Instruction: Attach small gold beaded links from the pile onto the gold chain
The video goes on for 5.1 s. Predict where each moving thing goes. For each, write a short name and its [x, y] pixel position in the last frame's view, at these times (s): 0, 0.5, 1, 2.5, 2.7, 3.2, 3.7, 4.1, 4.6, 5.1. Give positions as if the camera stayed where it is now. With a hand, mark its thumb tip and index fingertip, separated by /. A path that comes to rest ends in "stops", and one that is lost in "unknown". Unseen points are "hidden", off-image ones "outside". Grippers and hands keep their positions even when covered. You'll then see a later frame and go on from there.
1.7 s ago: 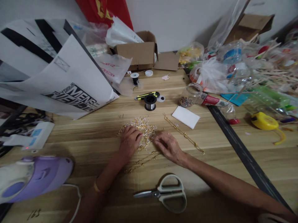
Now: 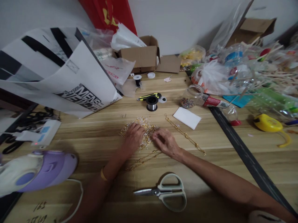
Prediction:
small gold beaded link: hidden hidden [142, 130] [144, 132] [145, 134] [148, 135] [150, 137] stops
left hand: [145, 131]/[144, 135] [143, 132]/[143, 135] [143, 132]/[145, 133] [143, 134]/[144, 136] [144, 135]/[144, 137] [147, 135]/[147, 137] [148, 137]/[148, 137] stops

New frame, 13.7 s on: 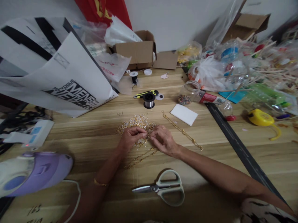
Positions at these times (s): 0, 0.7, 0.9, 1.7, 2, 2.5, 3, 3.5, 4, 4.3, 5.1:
left hand: [147, 135]/[147, 134] [147, 136]/[147, 133] [147, 136]/[147, 134] [146, 135]/[146, 132] [146, 134]/[145, 132] [144, 135]/[144, 134] [141, 136]/[142, 136] [143, 138]/[144, 137] [145, 135]/[145, 134] [147, 136]/[147, 135] [148, 137]/[148, 136]

